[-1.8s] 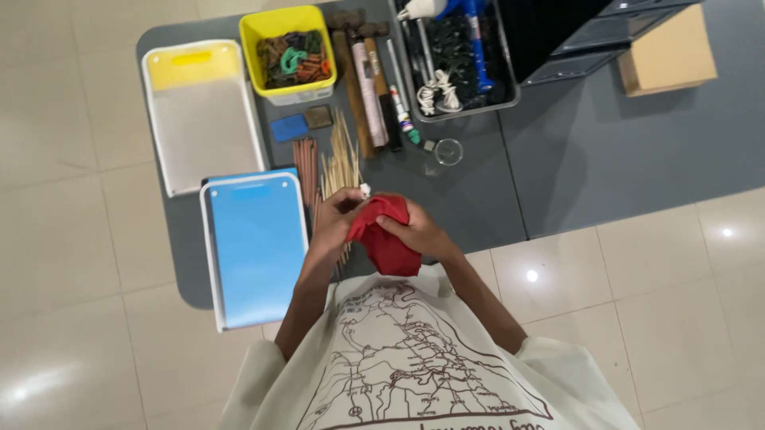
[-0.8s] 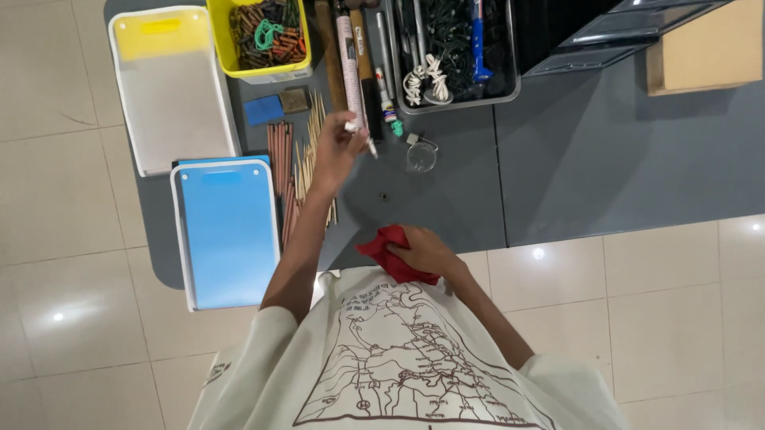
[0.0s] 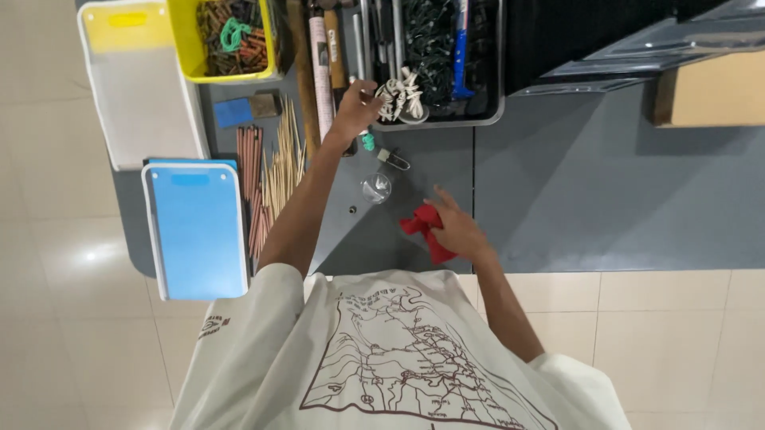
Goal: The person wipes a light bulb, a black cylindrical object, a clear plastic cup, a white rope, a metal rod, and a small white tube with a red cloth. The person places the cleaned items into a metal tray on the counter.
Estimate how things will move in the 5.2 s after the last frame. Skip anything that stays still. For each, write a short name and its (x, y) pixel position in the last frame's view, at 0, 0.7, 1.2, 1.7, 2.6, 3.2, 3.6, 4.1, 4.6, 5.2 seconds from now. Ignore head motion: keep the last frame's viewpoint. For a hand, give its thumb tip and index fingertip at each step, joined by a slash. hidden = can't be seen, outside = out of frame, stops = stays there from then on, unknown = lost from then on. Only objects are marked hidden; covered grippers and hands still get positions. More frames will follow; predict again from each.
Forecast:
red cloth: (428, 231) (426, 215) (423, 239) (369, 254) (374, 232) (281, 220) (321, 226) (310, 210) (297, 232) (337, 221)
clear plastic cup: (377, 188) (385, 188) (401, 164) (389, 149) stops
small padlock: (392, 159) (421, 173) (434, 210) (378, 215) (279, 225) (274, 220) (271, 216) (267, 211) (270, 183) (381, 153)
left hand: (382, 99)/(375, 86) (395, 205)/(379, 163) (409, 179)/(390, 144) (360, 244)/(369, 222) (268, 196)/(275, 219) (244, 188)/(289, 174) (285, 199)/(318, 193) (225, 178)/(264, 162) (244, 166)/(268, 179) (362, 212)/(361, 195)
right hand: (431, 227)/(426, 201) (428, 221)/(418, 193) (427, 239)/(434, 219) (361, 253)/(360, 232) (369, 228)/(391, 195) (262, 228)/(268, 199) (307, 201)/(303, 198) (294, 222)/(298, 201) (303, 251)/(287, 226) (359, 233)/(366, 213)

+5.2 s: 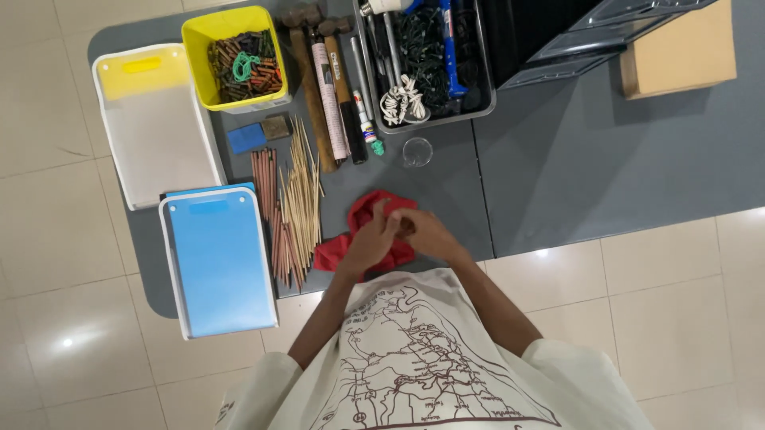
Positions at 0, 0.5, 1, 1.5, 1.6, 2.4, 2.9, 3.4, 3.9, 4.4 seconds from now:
red cloth: (365, 233) (365, 233) (365, 233) (365, 233) (365, 233) (357, 232) (332, 209) (320, 237) (348, 245) (388, 241)
small padlock: (399, 159) (477, 128) (456, 108) (457, 96) stops
small metal clip: (429, 223) (429, 223) (429, 223) (409, 214) (396, 219) (287, 217) (288, 193) hidden hidden hidden
left hand: (394, 214)/(385, 201) (429, 218)/(431, 200) (413, 227)/(410, 220) (401, 222)/(400, 217) (392, 227)/(389, 223) (296, 222)/(296, 221) (295, 202)/(302, 186) (319, 219)/(310, 199) (331, 224)/(332, 202) (364, 231)/(374, 212)
right hand: (393, 235)/(395, 216) (491, 121)/(489, 118) (470, 103)/(481, 85) (414, 216)/(410, 200) (401, 218)/(392, 209) (345, 248)/(336, 217) (342, 197)/(337, 168) (312, 207)/(313, 201) (338, 224)/(333, 216) (385, 209)/(383, 221)

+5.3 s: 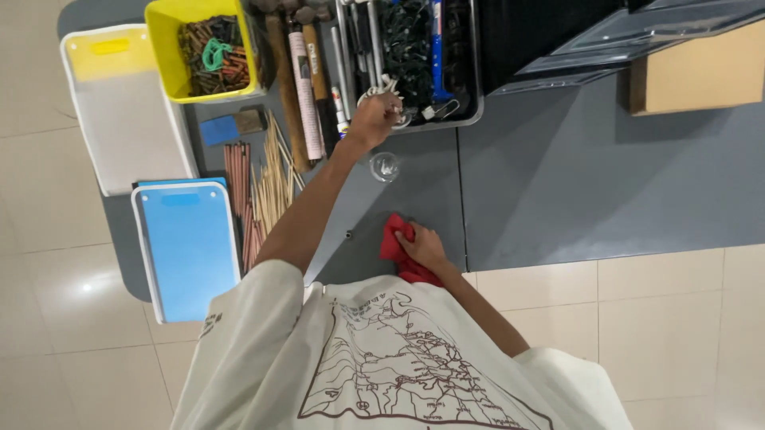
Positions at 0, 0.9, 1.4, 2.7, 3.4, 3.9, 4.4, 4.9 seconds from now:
red cloth: (403, 248) (413, 249) (405, 236) (358, 243) (337, 251) (347, 251) (334, 256) (387, 249)
small black cylindrical piece: (349, 234) (349, 234) (343, 224) (320, 220) (291, 239) (292, 235) (342, 185) (388, 138)
left hand: (394, 113)/(397, 106) (341, 180)/(340, 182) (351, 229)/(346, 213) (337, 216)/(341, 210) (321, 238)/(323, 218) (317, 235)/(322, 222) (325, 228)/(328, 228) (339, 145)/(337, 135)
right hand: (396, 232)/(406, 225) (405, 229)/(415, 228) (397, 214)/(408, 214) (346, 218)/(347, 220) (335, 220)/(330, 224) (337, 225)/(345, 227) (324, 236)/(332, 232) (376, 225)/(383, 217)

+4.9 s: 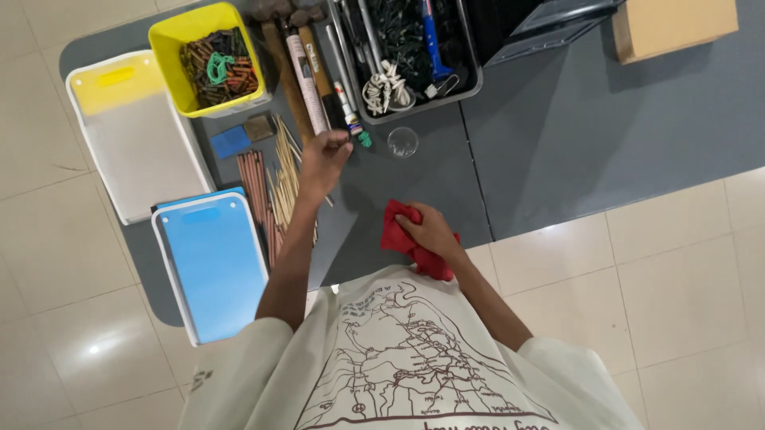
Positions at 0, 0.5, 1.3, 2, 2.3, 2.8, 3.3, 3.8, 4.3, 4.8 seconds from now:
red cloth: (411, 239) (472, 217) (465, 215) (418, 232) (409, 234) (362, 208) (365, 202) (345, 194) (355, 197) (361, 194)
small black cylindrical piece: (396, 131) (425, 87) hidden hidden hidden hidden hidden hidden hidden hidden
small white glue bottle: (353, 123) (353, 123) (353, 123) (353, 123) (353, 123) (353, 123) (353, 123) (337, 126) (341, 142) (341, 142)
left hand: (349, 144)/(345, 136) (423, 99)/(429, 90) (349, 167)/(349, 163) (279, 244)/(266, 236) (284, 235)/(266, 229) (274, 235)/(265, 231) (270, 236)/(268, 230) (276, 233)/(275, 230) stops
right hand: (397, 216)/(402, 208) (455, 196)/(457, 192) (446, 197)/(446, 166) (395, 214)/(405, 185) (392, 208)/(411, 190) (336, 171)/(356, 157) (341, 169)/(360, 152) (319, 153)/(335, 150) (335, 156)/(348, 152) (335, 158)/(344, 141)

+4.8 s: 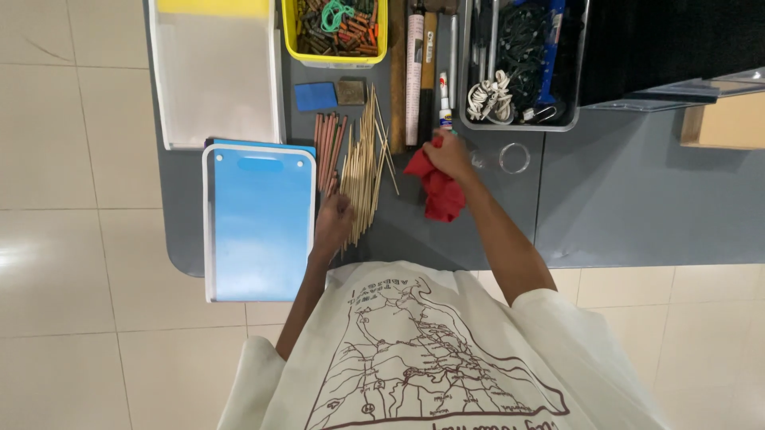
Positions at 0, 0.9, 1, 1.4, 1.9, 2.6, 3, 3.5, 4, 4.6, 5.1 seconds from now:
red cloth: (436, 188) (452, 123) (451, 125) (448, 110) (386, 247) (387, 247) (418, 241) (428, 239) (466, 252) (492, 254) (484, 270)
silver metal rod: (453, 50) (449, 56) (448, 59) (449, 45) (353, 173) (387, 173) (428, 175) (418, 170) (462, 186) (503, 207) (440, 203)
left hand: (350, 207)/(348, 203) (352, 197)/(350, 193) (351, 196)/(350, 193) (353, 193)/(351, 188) (357, 167)/(374, 174) (374, 160)/(401, 137) (389, 190)/(435, 174) (386, 168)/(436, 153) (471, 182)/(482, 183) (536, 217)/(548, 201) (438, 184)/(445, 175)
right hand: (424, 145)/(434, 130) (438, 75)/(452, 76) (441, 78)/(452, 85) (441, 57)/(455, 59) (369, 211)/(367, 193) (394, 252)/(408, 208) (425, 204)/(458, 166) (432, 234)/(450, 190) (468, 237)/(462, 214) (499, 225)/(492, 213) (473, 257)/(463, 243)

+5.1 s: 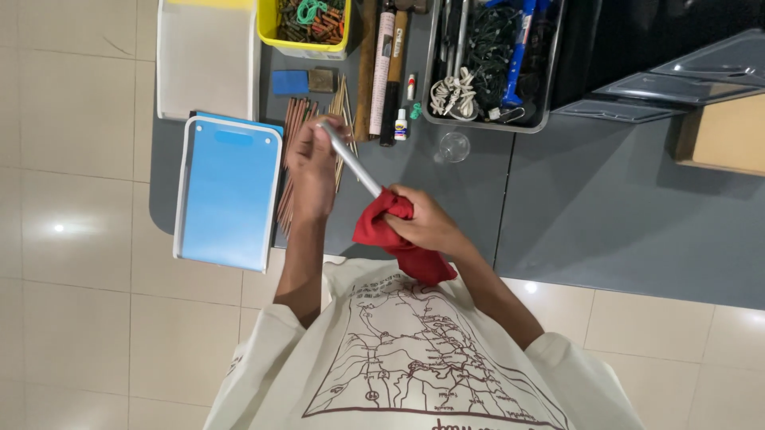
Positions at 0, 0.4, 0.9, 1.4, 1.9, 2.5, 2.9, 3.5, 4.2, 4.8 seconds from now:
red cloth: (398, 235) (373, 233) (318, 221) (321, 230) (366, 206) (370, 196) (401, 196) (400, 232) (413, 232) (410, 208)
silver metal rod: (353, 161) (269, 156) (280, 171) (283, 182) (295, 176) (362, 186) (526, 102) (546, 48) (529, 56) (529, 56)
left hand: (322, 126)/(340, 124) (177, 126)/(202, 122) (196, 144)/(216, 142) (203, 147)/(223, 140) (265, 159)/(266, 136) (336, 157)/(349, 137) (403, 180)/(393, 154) (423, 240)/(426, 226) (420, 232)/(421, 217) (398, 191)/(399, 178)
right hand: (386, 220)/(379, 206) (370, 215)/(364, 201) (320, 205)/(313, 196) (317, 223)/(325, 203) (366, 204)/(385, 171) (368, 217)/(367, 201) (542, 130)/(542, 117) (550, 66)/(557, 58) (539, 108)/(547, 95) (403, 220)/(414, 193)

